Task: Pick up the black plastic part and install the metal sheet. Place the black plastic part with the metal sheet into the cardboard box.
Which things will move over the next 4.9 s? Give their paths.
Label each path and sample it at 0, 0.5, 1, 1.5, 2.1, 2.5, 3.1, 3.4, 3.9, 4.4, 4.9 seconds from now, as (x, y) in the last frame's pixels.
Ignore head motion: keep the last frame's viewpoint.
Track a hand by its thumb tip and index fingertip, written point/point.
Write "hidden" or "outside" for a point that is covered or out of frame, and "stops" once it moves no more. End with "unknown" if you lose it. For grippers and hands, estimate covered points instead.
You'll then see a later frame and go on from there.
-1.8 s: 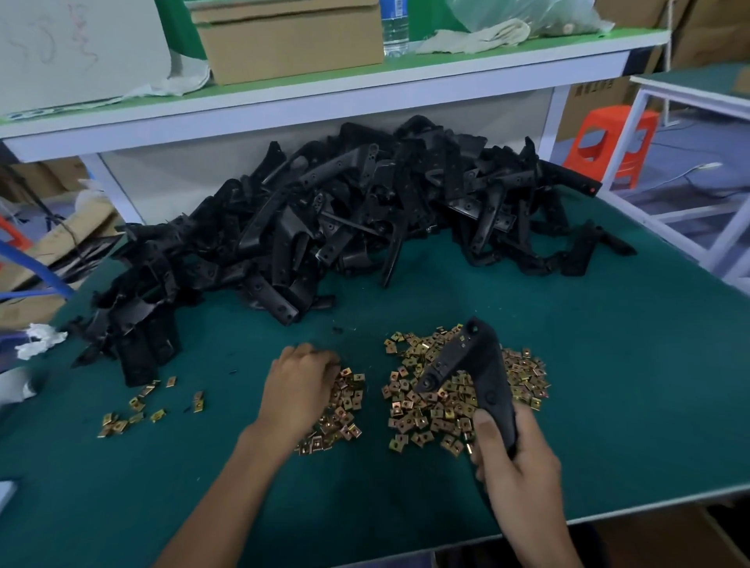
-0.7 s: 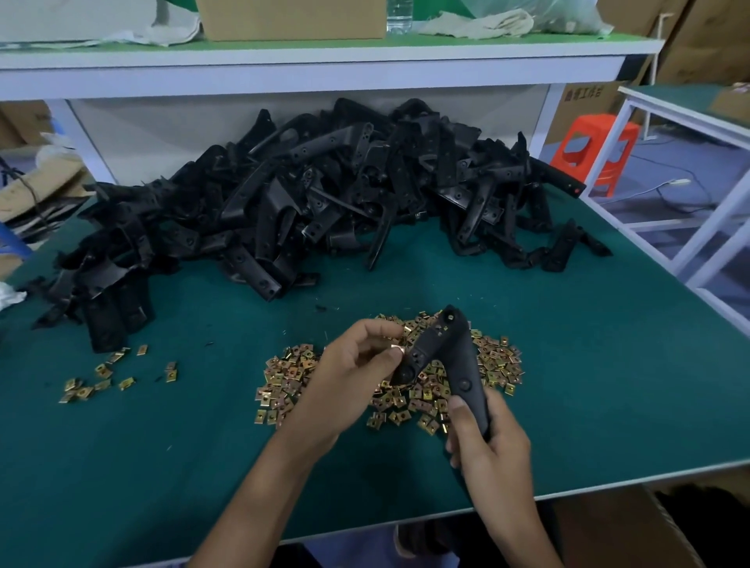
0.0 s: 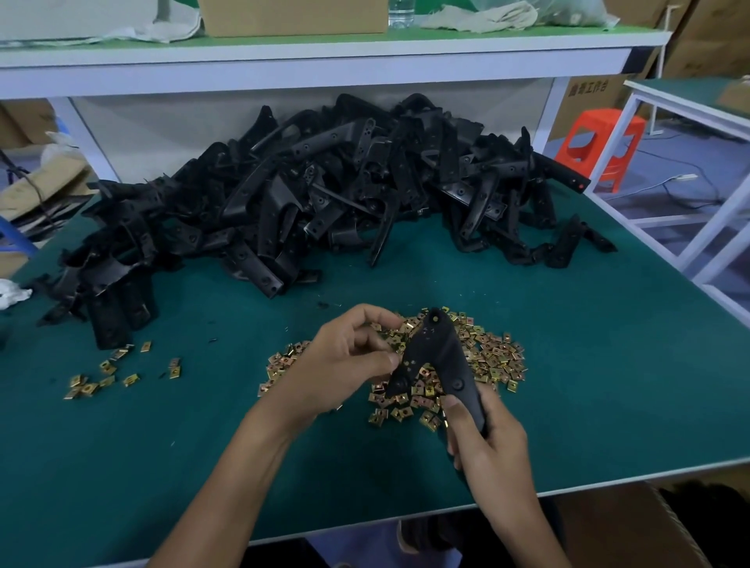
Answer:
black L-shaped plastic part: (449, 357) (440, 359) (449, 357) (448, 355) (442, 356) (441, 354) (449, 355) (460, 357) (637, 514) outside hidden
small brass metal clip: (395, 355) (399, 369) (405, 356) (403, 359) (399, 364) (400, 364) (485, 399) (530, 418) (608, 451) hidden hidden
small brass metal clip: hidden hidden hidden hidden (412, 322) (413, 324) (422, 328) (438, 327) (662, 457) hidden hidden
left hand: (398, 357)/(401, 327) (398, 365)/(409, 333) (330, 334)/(334, 331) (353, 318)/(359, 312) (403, 325)/(407, 320) (401, 327)/(407, 324) (440, 343)/(422, 324) (450, 338)/(437, 321) (534, 435)/(548, 413) (525, 467)/(550, 478) (351, 304)/(350, 292)
right hand: (445, 400)/(444, 411) (439, 403)/(442, 415) (445, 399)/(447, 414) (445, 401)/(448, 416) (442, 401)/(441, 410) (444, 403)/(442, 413) (444, 398)/(444, 411) (451, 394)/(446, 410) (596, 550)/(591, 534) outside (480, 409)/(478, 404)

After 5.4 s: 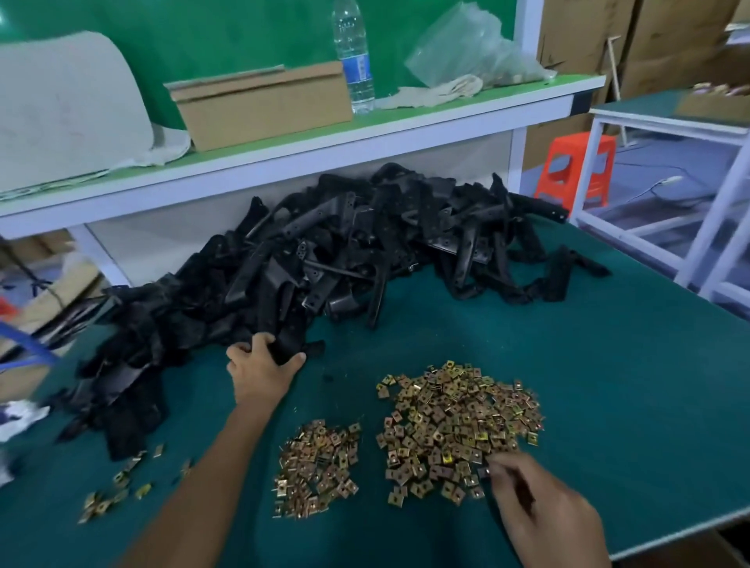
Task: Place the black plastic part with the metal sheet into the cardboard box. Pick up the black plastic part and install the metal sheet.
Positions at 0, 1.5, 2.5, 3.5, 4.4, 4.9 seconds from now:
black L-shaped plastic part: (248, 342) (485, 448) (427, 454) (419, 461) (424, 463) (428, 452)
small brass metal clip: hidden hidden (347, 434) (376, 451) (396, 463) (395, 454)
left hand: (304, 357)/(272, 347) outside (341, 434)/(345, 427) (377, 458)/(375, 454) (413, 470)/(391, 468) (354, 416)/(357, 419)
right hand: (483, 492)/(482, 480) (507, 452)/(463, 449) (447, 489)/(448, 447) (441, 496)/(438, 444) (447, 493)/(444, 443) (447, 492)/(443, 445)

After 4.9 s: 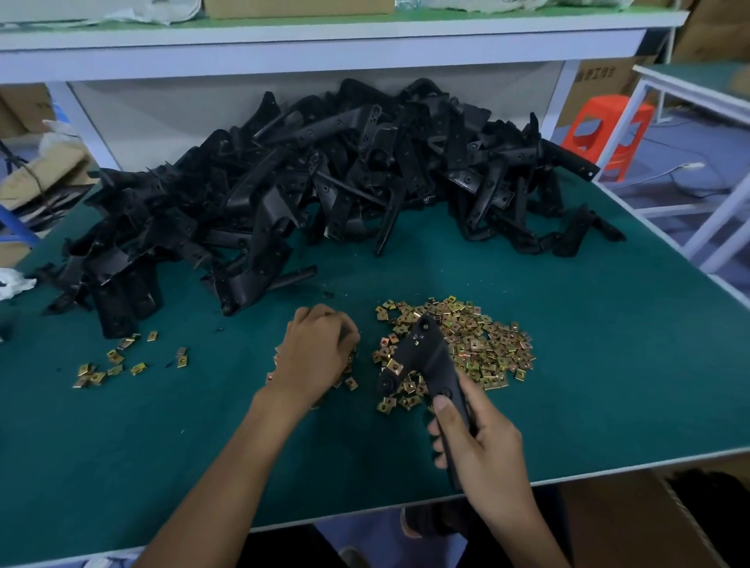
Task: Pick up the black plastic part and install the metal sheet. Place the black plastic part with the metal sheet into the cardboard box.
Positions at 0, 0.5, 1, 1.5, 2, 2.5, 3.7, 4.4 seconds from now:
black L-shaped plastic part: (436, 363) (437, 367) (434, 366) (433, 367) (432, 367) (429, 368) outside hidden
small brass metal clip: (394, 367) (393, 369) (391, 369) (391, 370) (389, 373) hidden outside hidden
small brass metal clip: hidden (362, 317) (379, 321) (395, 326) (400, 329) (409, 341) outside hidden
left hand: (353, 331)/(355, 334) (357, 322)/(363, 314) (373, 328)/(377, 317) (389, 330)/(397, 323) (391, 335)/(397, 333) (403, 338)/(407, 338) (629, 533)/(665, 517) (297, 328)/(300, 312)
right hand: (440, 405)/(441, 365) (439, 405)/(440, 366) (440, 405)/(437, 369) (437, 403)/(436, 372) (437, 404)/(434, 370) (433, 402)/(436, 372) outside (485, 408)/(478, 401)

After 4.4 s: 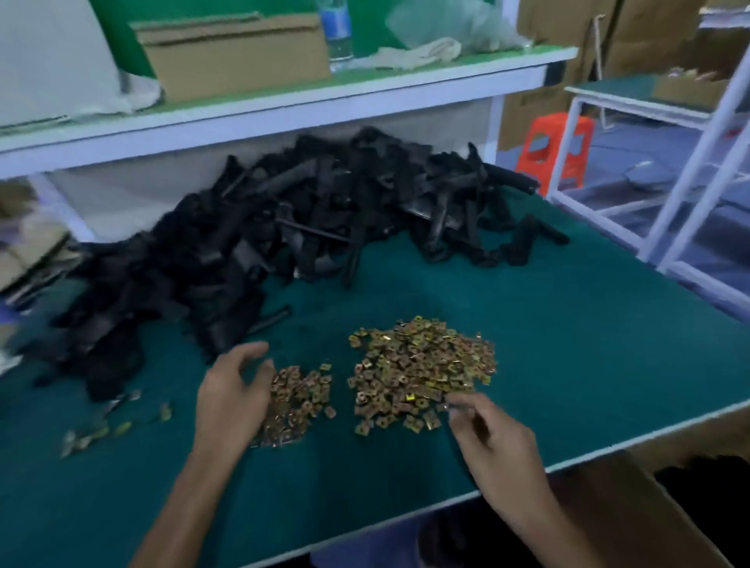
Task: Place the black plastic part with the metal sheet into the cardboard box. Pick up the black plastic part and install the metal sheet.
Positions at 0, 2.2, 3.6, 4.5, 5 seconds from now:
black L-shaped plastic part: (232, 319) (480, 439) (394, 412) (381, 447) (387, 428)
small brass metal clip: hidden hidden (306, 352) (350, 399) (344, 387)
left hand: (268, 366)/(270, 350) (421, 536)/(422, 532) (313, 354)/(324, 344) (343, 402)/(357, 387) (339, 393)/(345, 380)
right hand: (448, 414)/(440, 408) (476, 502)/(473, 504) (392, 429)/(397, 384) (417, 421)/(410, 419) (387, 444)/(401, 410)

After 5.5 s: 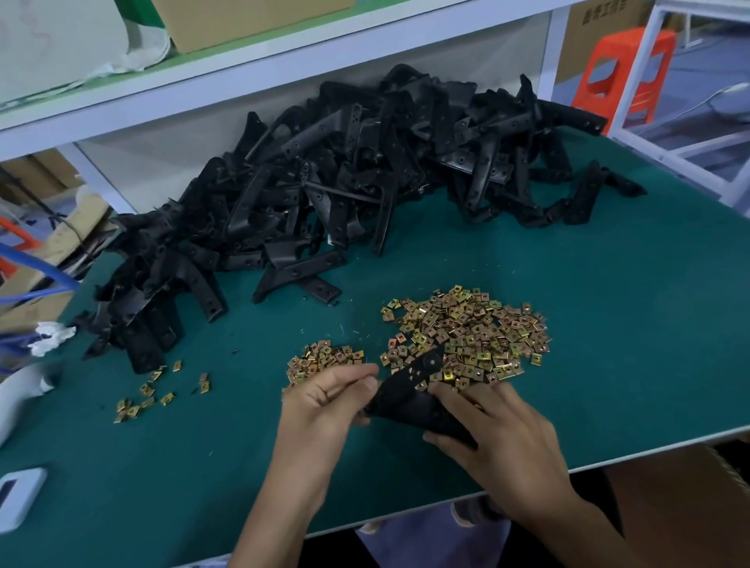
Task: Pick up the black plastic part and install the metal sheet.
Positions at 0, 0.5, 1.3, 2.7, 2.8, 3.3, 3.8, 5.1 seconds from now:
small brass metal clip: hidden hidden hidden (401, 348) (403, 350) (406, 348) (407, 351) (405, 366)
left hand: (370, 381)/(379, 368) (372, 382)/(380, 375) (349, 346)/(352, 337) (393, 346)/(401, 340) (398, 351)/(406, 346) (404, 350)/(411, 348) (405, 357)/(410, 349) (417, 384)/(403, 361)

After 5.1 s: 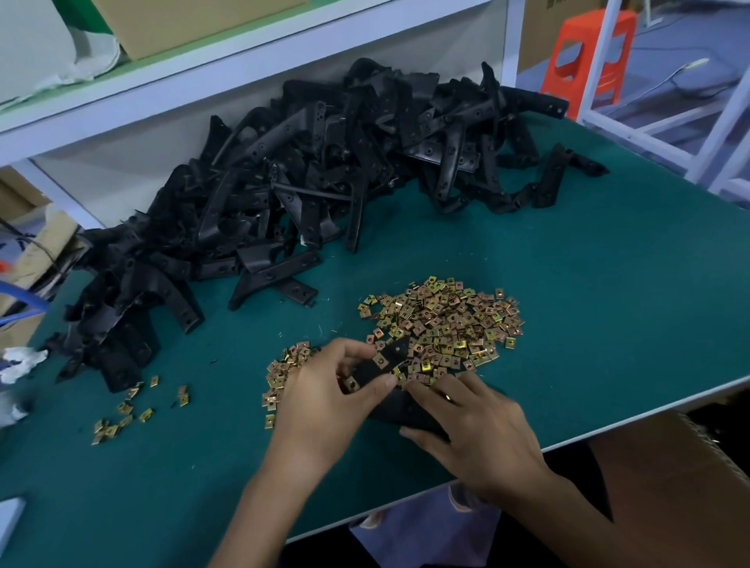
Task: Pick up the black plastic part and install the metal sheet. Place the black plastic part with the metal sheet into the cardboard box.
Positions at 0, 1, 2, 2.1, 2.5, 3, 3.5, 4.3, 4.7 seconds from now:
black L-shaped plastic part: (401, 408) (553, 436) hidden hidden hidden hidden hidden hidden hidden
black L-shaped plastic part: (295, 290) (295, 290) (295, 290) (295, 290) (285, 291) (271, 293) (244, 284) (213, 216) (459, 316)
black L-shaped plastic part: (272, 275) (272, 275) (272, 275) (272, 275) (272, 275) (272, 275) (268, 265) (230, 288) (196, 309)
small brass metal clip: (352, 384) (538, 385) hidden hidden hidden hidden hidden hidden hidden
small brass metal clip: (380, 361) (587, 392) hidden hidden hidden hidden hidden hidden hidden
left hand: (393, 377)/(377, 356) (490, 416)/(493, 374) (335, 336)/(339, 325) (319, 319)/(319, 305) (319, 300)/(303, 302) (306, 309)/(289, 309) (240, 294)/(240, 313) (223, 258)/(202, 242) (456, 408)/(462, 372)
right hand: (407, 425)/(412, 385) (561, 476)/(582, 432) (453, 383)/(447, 367) (430, 386)/(425, 375) (440, 387)/(432, 377) (441, 389)/(433, 382) (439, 390)/(429, 383) (437, 387)/(429, 380) (427, 356)/(429, 326)

